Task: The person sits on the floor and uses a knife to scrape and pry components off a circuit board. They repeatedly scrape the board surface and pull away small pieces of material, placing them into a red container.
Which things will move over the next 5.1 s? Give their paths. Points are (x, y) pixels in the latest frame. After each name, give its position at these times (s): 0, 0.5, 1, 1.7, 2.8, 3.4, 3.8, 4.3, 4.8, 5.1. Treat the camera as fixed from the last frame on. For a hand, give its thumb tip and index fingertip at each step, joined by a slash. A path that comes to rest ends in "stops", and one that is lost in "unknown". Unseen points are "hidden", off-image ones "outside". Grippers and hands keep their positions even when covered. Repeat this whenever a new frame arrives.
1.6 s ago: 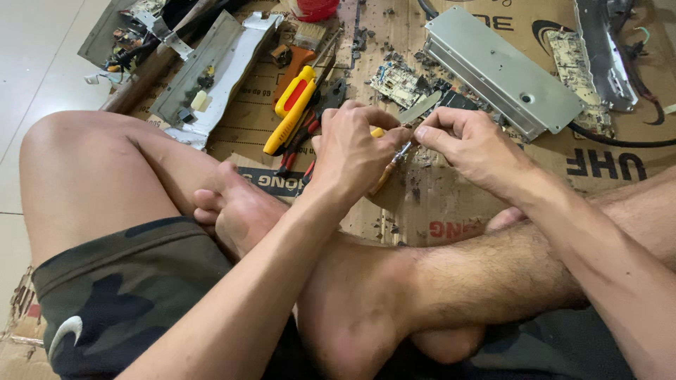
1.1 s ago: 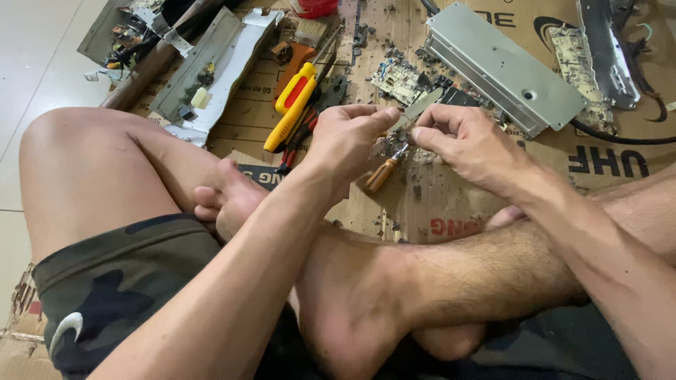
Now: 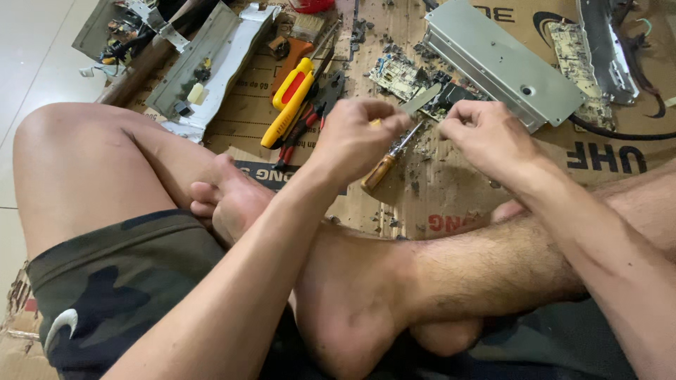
small copper wire coil: (410, 119) (415, 132) (404, 132) (410, 125) (416, 136) (422, 129) (415, 133) (424, 127) (425, 126) (409, 112)
left hand: (407, 118)/(408, 123) (416, 134)/(412, 138) (400, 135)/(404, 142) (402, 130)/(408, 128) (407, 127)/(403, 130) (422, 129)/(406, 160) (406, 118)/(397, 151) (414, 124)/(408, 144) (418, 121)/(413, 141) (409, 95)/(410, 127)
right hand: (446, 140)/(442, 153) (458, 77)/(462, 96) (410, 133)/(403, 123) (428, 107)/(424, 130) (424, 146)/(428, 162) (439, 116)/(435, 135) (429, 143)/(424, 159) (426, 134)/(428, 132) (414, 141)/(420, 138) (419, 126)/(410, 135)

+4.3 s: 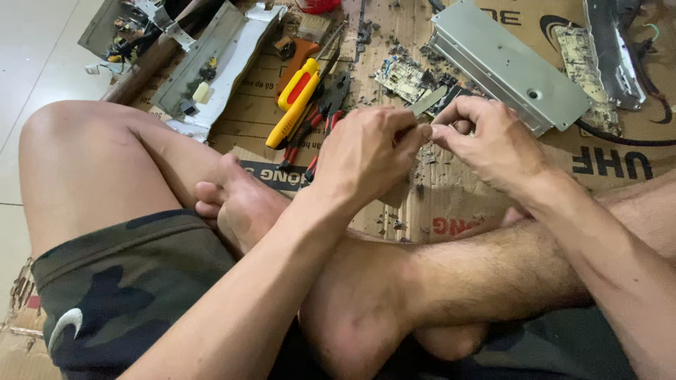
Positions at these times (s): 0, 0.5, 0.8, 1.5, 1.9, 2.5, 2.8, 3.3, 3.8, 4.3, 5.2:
small copper wire coil: (430, 129) (431, 129) (415, 114) (429, 115) (431, 115) (421, 116) (420, 115) hidden hidden hidden hidden
left hand: (420, 126)/(413, 146) (424, 123)/(418, 143) (415, 97)/(415, 129) (428, 115)/(427, 118) (433, 121)/(429, 126) (418, 123)/(397, 137) (414, 117)/(399, 124) (401, 142)/(408, 162) (401, 116)/(387, 125) (436, 122)/(428, 129) (373, 70)/(368, 91)
right hand: (431, 136)/(433, 134) (419, 143)/(425, 140) (425, 128)/(415, 137) (432, 115)/(429, 120) (434, 113)/(430, 120) (424, 110)/(429, 131) (427, 110)/(430, 126) (443, 100)/(450, 114) (448, 129)/(450, 159) (464, 87)/(462, 113) (532, 42)/(531, 64)

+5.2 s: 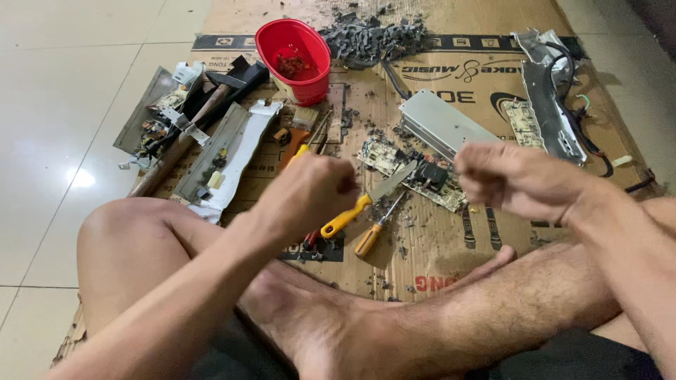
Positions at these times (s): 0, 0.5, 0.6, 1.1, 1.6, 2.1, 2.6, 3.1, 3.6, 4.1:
small copper wire coil: hidden (378, 192) (370, 193) (372, 185) (368, 164) (371, 143) (366, 134) (375, 138) (370, 157) (379, 140)
left hand: (349, 185)/(347, 201) (376, 196)/(372, 203) (364, 194)/(363, 202) (367, 181)/(369, 194) (363, 157)/(364, 156) (368, 140)/(365, 138) (366, 132)/(362, 131) (369, 140)/(369, 139) (371, 155)/(366, 161) (376, 141)/(372, 142)
right hand: (465, 161)/(466, 177) (412, 150)/(407, 113) (406, 158)/(412, 86) (375, 205)/(377, 120) (395, 182)/(388, 189) (397, 131)/(386, 147) (379, 175)/(385, 208) (415, 100)/(416, 127) (406, 136)/(408, 162) (409, 157)/(417, 184)

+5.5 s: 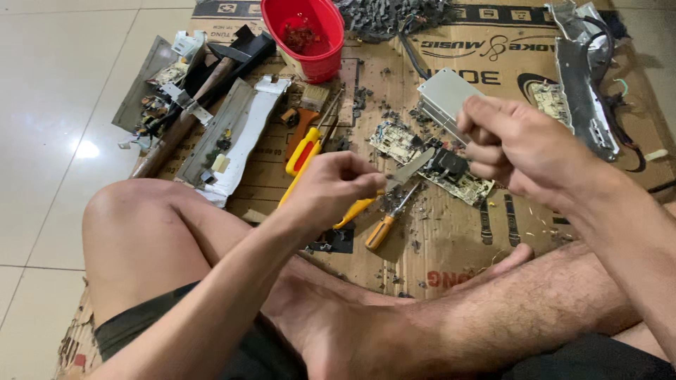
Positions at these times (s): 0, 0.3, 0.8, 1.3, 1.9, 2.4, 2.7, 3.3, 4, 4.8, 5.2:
small copper wire coil: (386, 183) (372, 175) (372, 161) (374, 158) (382, 166) (374, 145) (375, 152) (375, 143) (373, 155) (391, 174) (399, 194)
left hand: (385, 180)/(377, 184) (371, 173)/(367, 176) (367, 163)/(362, 166) (371, 160)/(367, 154) (373, 173)/(383, 167) (373, 144)/(368, 141) (375, 154)/(376, 153) (369, 144)/(368, 142) (373, 147)/(373, 155) (389, 169)/(390, 175) (400, 193)/(397, 194)
right hand: (466, 105)/(461, 132) (446, 122)/(457, 140) (420, 145)/(410, 164) (403, 162)/(392, 185) (409, 175)/(397, 175) (395, 171)/(391, 188) (423, 162)/(414, 179) (409, 198)/(412, 206) (417, 214)/(413, 223) (424, 210)/(415, 212) (417, 180)/(402, 195)

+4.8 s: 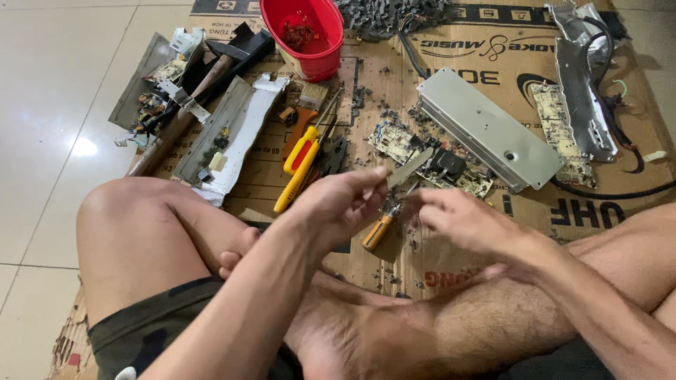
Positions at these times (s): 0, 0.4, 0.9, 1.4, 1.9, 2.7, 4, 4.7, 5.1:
small copper wire coil: (388, 174) (396, 195) (397, 182) (411, 194) (394, 188) (396, 194) (407, 206) (398, 208) (385, 180)
left hand: (386, 169)/(387, 176) (396, 194)/(394, 195) (397, 177)/(395, 181) (409, 190)/(406, 198) (392, 184)/(388, 188) (394, 178)/(386, 169) (405, 207)/(396, 200) (397, 210)/(390, 199) (384, 182)/(377, 176)
right hand: (421, 212)/(412, 213) (414, 181)/(399, 195) (422, 177)/(415, 191) (430, 183)/(426, 201) (421, 205)/(414, 222) (398, 205)/(388, 216) (424, 190)/(417, 206) (428, 203)/(421, 212) (399, 239)/(406, 255)

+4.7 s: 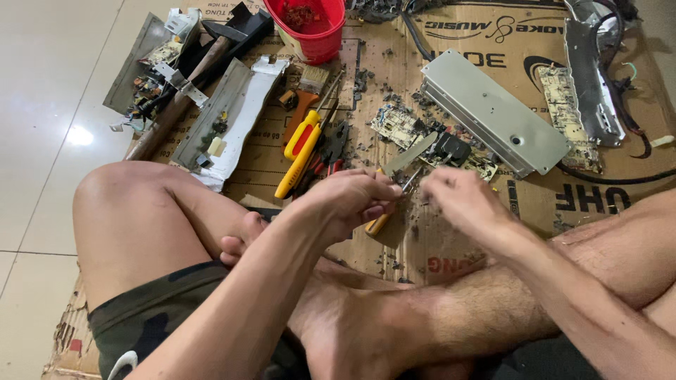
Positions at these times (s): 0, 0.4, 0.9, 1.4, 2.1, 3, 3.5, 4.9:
small copper wire coil: (400, 191) (387, 163) (407, 181) (400, 186) (402, 167) stops
left hand: (399, 193)/(392, 182) (386, 164)/(379, 159) (403, 182)/(396, 169) (400, 190)/(390, 172) (398, 163)/(389, 155) (403, 157)/(402, 163) (416, 159)/(404, 172) (390, 164)/(407, 170)
right hand: (431, 186)/(423, 196) (402, 222)/(409, 239) (437, 158)/(433, 178) (407, 176)/(400, 154) (414, 172)/(409, 187) (417, 180)/(409, 187) (387, 193)/(397, 193) (416, 162)/(413, 181)

